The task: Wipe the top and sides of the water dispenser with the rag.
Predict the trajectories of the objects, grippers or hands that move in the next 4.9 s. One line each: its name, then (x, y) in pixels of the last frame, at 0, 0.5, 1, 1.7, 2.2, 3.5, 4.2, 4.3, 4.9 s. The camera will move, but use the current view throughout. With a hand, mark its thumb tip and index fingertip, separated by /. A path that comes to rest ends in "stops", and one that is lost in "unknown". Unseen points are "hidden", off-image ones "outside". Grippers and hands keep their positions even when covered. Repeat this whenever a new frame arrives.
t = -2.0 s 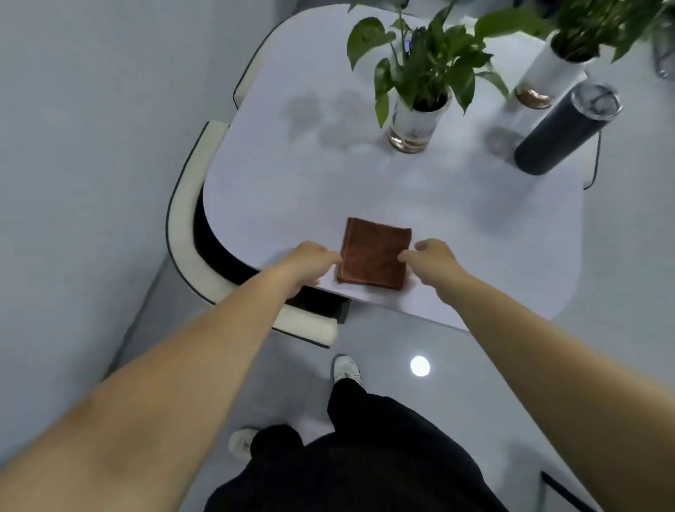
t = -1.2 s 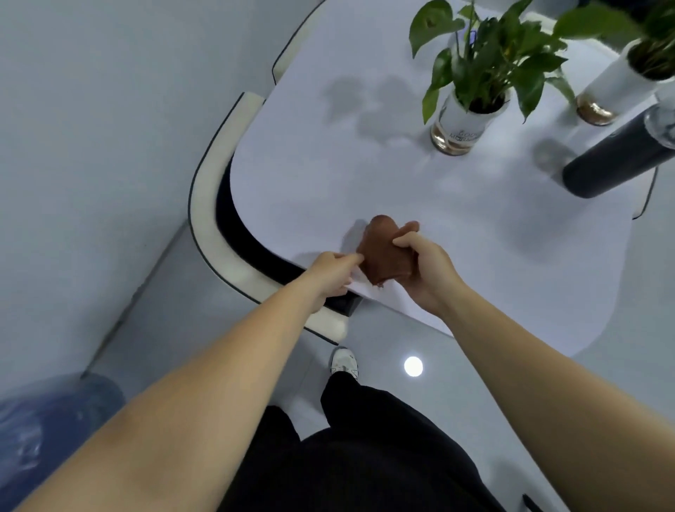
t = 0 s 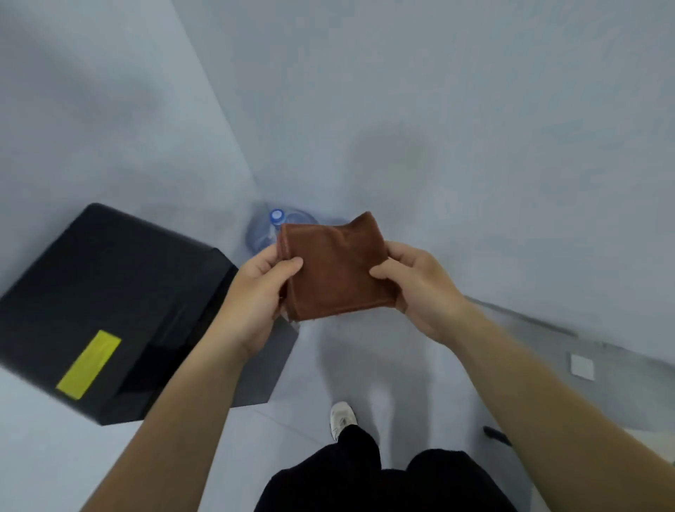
brown rag: (336, 269) (185, 255) (145, 260) (73, 358) (29, 346) (169, 248) (206, 254) (191, 245) (147, 226)
left hand: (297, 264)/(309, 247) (152, 267)/(160, 252) (125, 276)/(117, 267) (13, 390)/(10, 378) outside (128, 265)/(126, 249) (171, 221)/(161, 212) (176, 220)/(164, 213) (182, 222)/(180, 224)
right hand: (371, 274)/(354, 261) (205, 237)/(190, 232) (162, 244)/(163, 237) (72, 397)/(44, 381) (22, 377)/outside (177, 268)/(171, 251) (208, 254)/(203, 258) (193, 242)/(183, 242) (162, 237)/(151, 237)

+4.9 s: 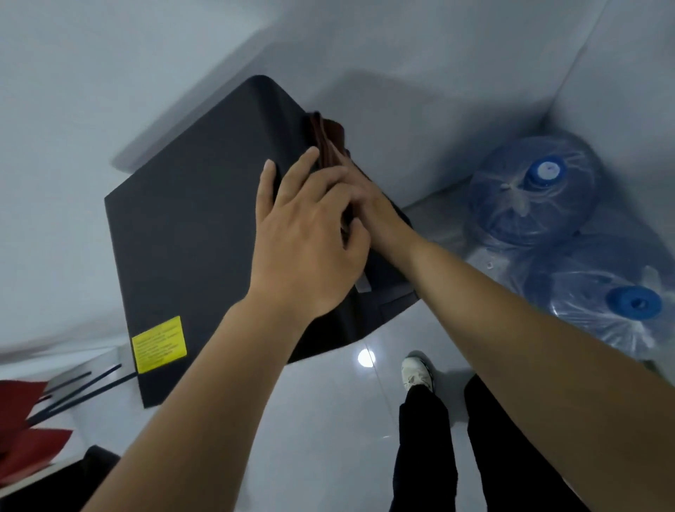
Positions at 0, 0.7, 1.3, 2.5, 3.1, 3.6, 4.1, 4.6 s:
brown rag: (328, 139) (372, 186) hidden (259, 280) (213, 241) (202, 185) (199, 146) (90, 262)
left hand: (356, 217)/(359, 197) (363, 212)/(368, 202) (389, 245)/(377, 230) (203, 297)/(201, 255) (113, 315)/(125, 278) (95, 306)/(111, 279) (77, 307)/(103, 280) (75, 296)/(85, 271)
right hand: (335, 176)/(328, 155) (374, 208)/(370, 195) (397, 268)/(387, 258) (259, 317)/(238, 269) (203, 274)/(204, 218) (198, 225)/(208, 170) (193, 181)/(205, 124) (120, 308)/(107, 272)

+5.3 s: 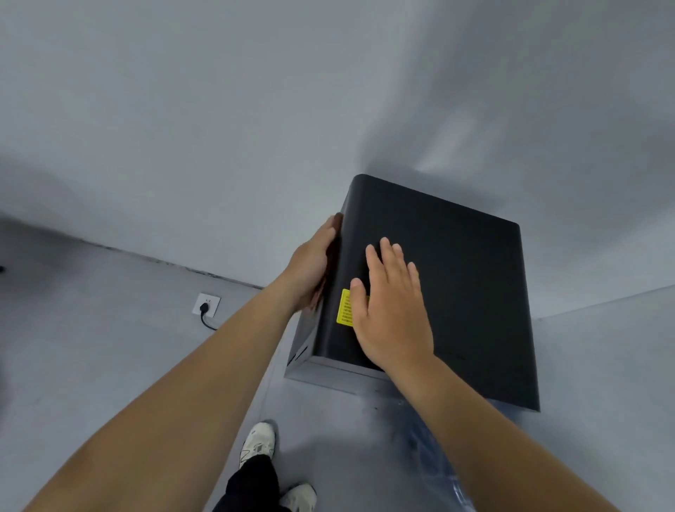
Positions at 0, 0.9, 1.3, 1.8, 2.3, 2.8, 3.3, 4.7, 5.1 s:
brown rag: (331, 253) (330, 216) (323, 243) (302, 298) (298, 317) (313, 292) (291, 347) (305, 298) (322, 246)
left hand: (339, 227)/(356, 233) (331, 214)/(339, 215) (321, 233)/(332, 239) (309, 284)/(312, 294) (301, 316)/(305, 316) (311, 310)/(321, 298) (293, 350)/(294, 344) (306, 304)/(310, 294) (321, 256)/(333, 243)

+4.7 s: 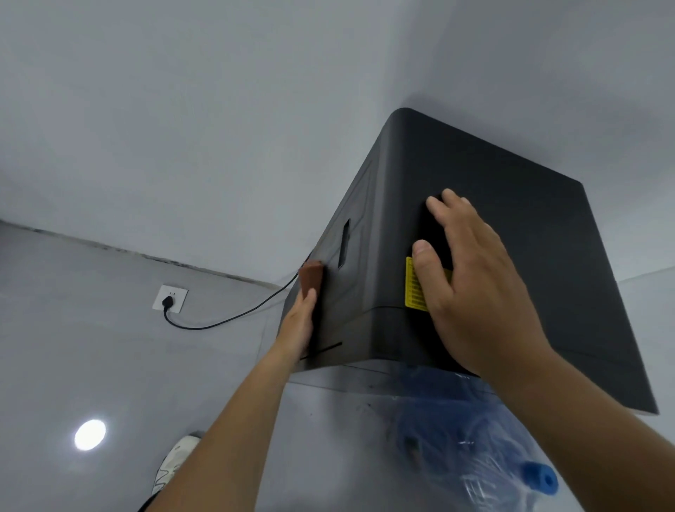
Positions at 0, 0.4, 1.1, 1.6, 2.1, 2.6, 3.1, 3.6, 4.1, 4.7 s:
brown rag: (311, 281) (354, 203) (420, 174) (551, 313) (579, 350) (486, 366) (434, 406) (531, 421) (404, 409) (432, 418)
left hand: (316, 288)/(317, 277) (354, 216)/(367, 200) (443, 231)/(471, 186) (587, 414)/(606, 355) (544, 454)/(544, 431) (482, 307)/(506, 307) (518, 378)/(551, 371) (529, 389)/(581, 394) (548, 414)/(601, 424) (530, 426)/(577, 438)
right hand: (421, 244)/(429, 195) (420, 244)/(432, 198) (450, 250)/(429, 234) (596, 485)/(585, 430) (617, 404)/(618, 349) (416, 336)/(471, 373) (434, 393)/(432, 385) (535, 407)/(548, 417) (356, 377)/(406, 403) (398, 394)/(436, 412)

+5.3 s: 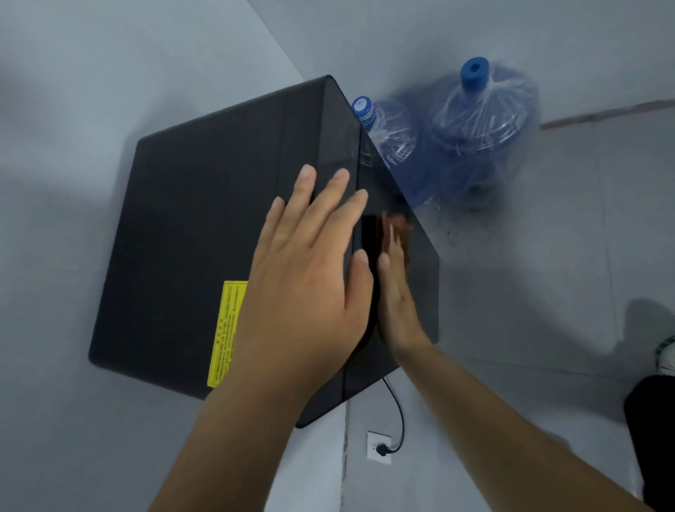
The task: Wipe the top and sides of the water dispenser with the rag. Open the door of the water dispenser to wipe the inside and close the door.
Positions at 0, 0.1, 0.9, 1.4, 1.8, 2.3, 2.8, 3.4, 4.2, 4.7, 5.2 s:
brown rag: (395, 234) (383, 199) (399, 177) (378, 152) (394, 139) (614, 188) outside (389, 402) (424, 385) (395, 370) (417, 383)
black water dispenser door: (386, 259) (386, 259) (386, 259) (386, 259) (388, 226) (488, 289) (502, 390) (566, 406) (534, 428) (524, 427) (524, 437)
left hand: (358, 249)/(359, 189) (357, 248)/(359, 191) (349, 243)/(354, 197) (337, 246)/(351, 207) (342, 247)/(354, 225) (542, 331)/(542, 340) (636, 406)/(605, 392) (658, 411)/(613, 402) (595, 427)/(491, 430) (594, 454)/(491, 439) (595, 461)/(489, 442)
right hand: (383, 251)/(391, 222) (373, 227)/(377, 194) (394, 188)/(395, 170) (378, 125)/(354, 135) (374, 121)/(369, 129) (607, 192)/(572, 174) outside (408, 414)/(375, 405) (457, 394)/(420, 395) (412, 390)/(382, 376) (470, 405)/(427, 401)

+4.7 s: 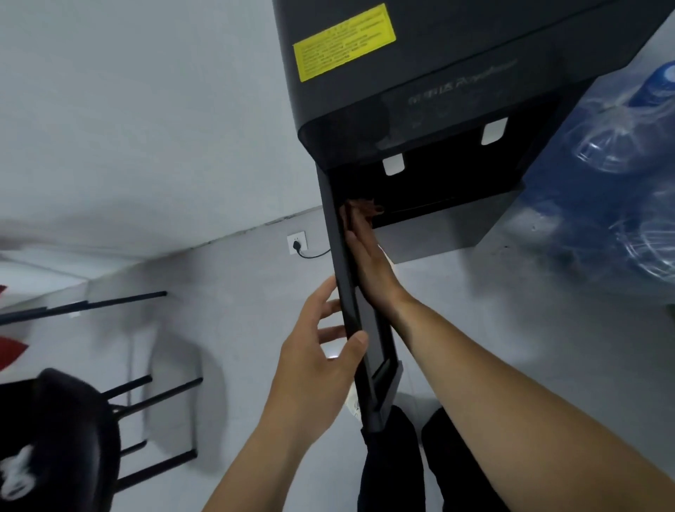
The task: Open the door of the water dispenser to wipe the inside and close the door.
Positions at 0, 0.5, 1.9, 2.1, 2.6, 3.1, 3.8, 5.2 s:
brown rag: (361, 214) (358, 230) (371, 333) (364, 341) (365, 356) (383, 348) (374, 263) hidden
black water dispenser door: (359, 301) (352, 302) (346, 295) (345, 294) (346, 295) (346, 297) (342, 294) (337, 282)
left hand: (360, 335)/(344, 274) (356, 336)/(341, 274) (344, 334)/(331, 272) (345, 334)/(332, 273) (344, 334)/(331, 273) (341, 334)/(328, 272) (339, 334)/(327, 273) (333, 262)/(307, 217)
right hand: (352, 230)/(352, 207) (358, 269)/(349, 241) (370, 356)/(367, 324) (361, 392)/(357, 354) (371, 402)/(355, 366) (381, 360)/(368, 352) (364, 264)/(361, 263) (394, 204)/(391, 202)

